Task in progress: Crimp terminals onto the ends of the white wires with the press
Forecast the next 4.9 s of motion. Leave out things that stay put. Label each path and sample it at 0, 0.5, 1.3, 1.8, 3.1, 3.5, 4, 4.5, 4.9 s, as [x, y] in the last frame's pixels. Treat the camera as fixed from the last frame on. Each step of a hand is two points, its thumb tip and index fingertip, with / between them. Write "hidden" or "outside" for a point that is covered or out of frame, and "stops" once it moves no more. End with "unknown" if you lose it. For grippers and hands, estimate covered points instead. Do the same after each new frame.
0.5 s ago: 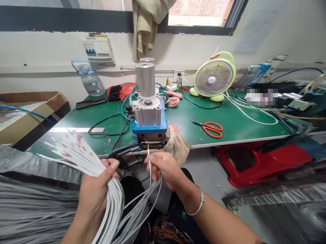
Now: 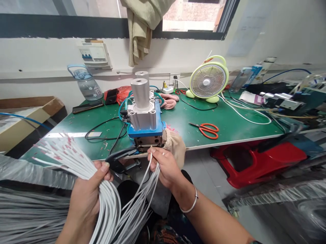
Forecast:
large bundle of white wires: [104, 188] [119, 196] [117, 197] [121, 197] [127, 193] [112, 185] [124, 195] [118, 193] [116, 190]
small bunch of white wires: [148, 186] [148, 199] [147, 193] [148, 200] [148, 198] [149, 189] [148, 197] [149, 190] [149, 193]
left hand: [111, 165]/[101, 169] [130, 178]/[126, 176] [129, 177]/[124, 177] [136, 179]/[132, 180] [141, 180]/[135, 180] [120, 163]/[113, 161] [137, 180]/[133, 178] [129, 174]/[125, 175] [126, 175]/[123, 171]
right hand: [151, 149]/[148, 154] [147, 165]/[146, 171] [151, 149]/[148, 153] [145, 168]/[142, 170] [143, 164]/[141, 170] [151, 149]/[150, 158] [146, 167]/[143, 169] [149, 151]/[144, 156] [152, 155]/[151, 164]

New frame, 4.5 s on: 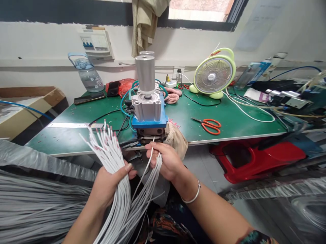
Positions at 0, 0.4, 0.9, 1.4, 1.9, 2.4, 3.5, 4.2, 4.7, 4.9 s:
large bundle of white wires: [121, 182] [119, 178] [129, 185] [110, 173] [122, 181] [129, 187] [133, 189] [121, 179] [124, 185] [131, 190]
small bunch of white wires: [151, 180] [151, 183] [149, 190] [150, 178] [151, 187] [150, 189] [151, 190] [150, 182] [152, 189] [150, 192]
left hand: [132, 165]/[128, 165] [129, 165]/[126, 162] [140, 170]/[137, 170] [115, 150]/[109, 148] [133, 165]/[126, 163] [142, 173]/[134, 173] [144, 176]/[143, 166] [131, 164]/[127, 165] [139, 172]/[131, 174] [144, 174]/[141, 173]
right hand: [151, 143]/[146, 147] [155, 147]/[153, 156] [147, 160]/[144, 165] [153, 140]/[151, 145] [152, 153]/[148, 162] [146, 157]/[144, 162] [147, 157]/[144, 160] [153, 142]/[153, 151] [150, 160]/[152, 165] [146, 158]/[144, 164]

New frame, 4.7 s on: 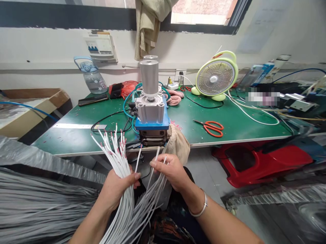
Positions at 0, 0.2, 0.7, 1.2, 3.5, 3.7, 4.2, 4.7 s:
large bundle of white wires: [126, 186] [133, 192] [121, 178] [134, 190] [124, 235] [134, 237] [192, 221] [206, 241]
small bunch of white wires: [154, 191] [152, 194] [155, 181] [152, 195] hidden hidden hidden hidden
left hand: [141, 173]/[133, 176] [146, 176]/[143, 175] [130, 161]/[126, 160] [145, 175]/[143, 171] [151, 214]/[155, 206] [168, 221]/[166, 211] [193, 200]/[194, 193] [153, 205]/[151, 206]
right hand: [152, 162]/[154, 167] [148, 160]/[146, 166] [158, 144]/[156, 150] [147, 165]/[146, 170] outside/[137, 230] [151, 239]/[147, 228] [202, 206]/[196, 214] [220, 230]/[208, 232]

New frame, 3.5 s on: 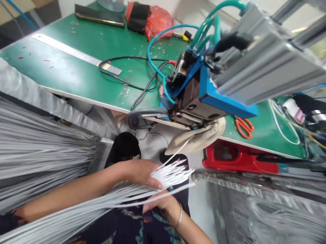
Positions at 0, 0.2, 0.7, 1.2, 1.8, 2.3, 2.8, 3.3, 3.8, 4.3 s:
large bundle of white wires: [130, 193] [140, 200] [196, 204] [203, 219] outside [149, 187] [144, 183] [137, 174] [146, 177] [142, 173]
small bunch of white wires: hidden hidden hidden hidden hidden hidden [173, 166] [189, 177] [186, 177] [187, 173]
left hand: [162, 189]/[161, 178] [179, 202]/[172, 186] [203, 188]/[201, 179] [156, 173]/[151, 171] [152, 170]/[156, 165] [165, 174]/[166, 173] [156, 174]/[152, 170] [129, 143]/[131, 137] [161, 162]/[150, 154] [154, 154]/[141, 149]
right hand: [140, 210]/[140, 190] [157, 206]/[150, 192] [206, 193]/[197, 196] [218, 216]/[201, 209] [225, 226]/[216, 227] [150, 160]/[149, 160] [178, 143]/[170, 146] [200, 129]/[195, 138] [193, 145]/[186, 152] [200, 130]/[192, 138]

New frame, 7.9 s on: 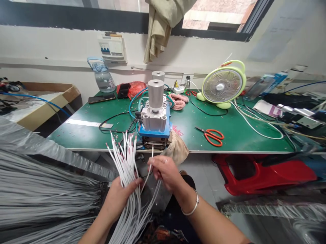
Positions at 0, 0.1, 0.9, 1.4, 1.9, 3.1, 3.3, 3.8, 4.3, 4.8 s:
large bundle of white wires: [131, 192] [128, 190] [129, 194] [122, 185] [127, 191] [116, 181] [122, 185] [127, 190] stops
left hand: [140, 180]/[137, 178] [134, 175]/[132, 173] [139, 179]/[136, 178] [130, 169]/[126, 169] [137, 178]/[131, 174] [120, 162]/[113, 158] [127, 168]/[124, 165] [135, 174]/[132, 171] [130, 169]/[127, 167] [135, 173]/[126, 172]
right hand: [150, 158]/[149, 166] [154, 152]/[152, 160] [153, 167]/[152, 172] [156, 148]/[153, 153] [152, 160]/[151, 170] [156, 148]/[154, 153] [156, 156]/[152, 166] [156, 162]/[153, 165] [156, 151]/[154, 156] [154, 159]/[152, 167]

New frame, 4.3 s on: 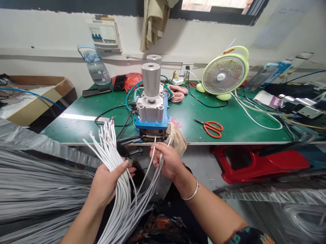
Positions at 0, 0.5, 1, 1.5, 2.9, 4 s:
large bundle of white wires: [121, 180] [123, 181] [125, 177] [121, 177] [126, 184] [125, 180]
small bunch of white wires: [154, 176] [153, 180] [153, 176] [155, 175] [154, 182] [153, 183]
left hand: [129, 162]/[125, 159] [133, 165]/[125, 164] [133, 161]/[129, 160] [126, 160]/[124, 158] [136, 168]/[129, 168] [130, 163]/[127, 163]
right hand: [154, 143]/[152, 148] [153, 151]/[151, 159] [152, 144]/[148, 150] [153, 145]/[153, 154] [151, 154]/[150, 161] [153, 154]/[150, 165]

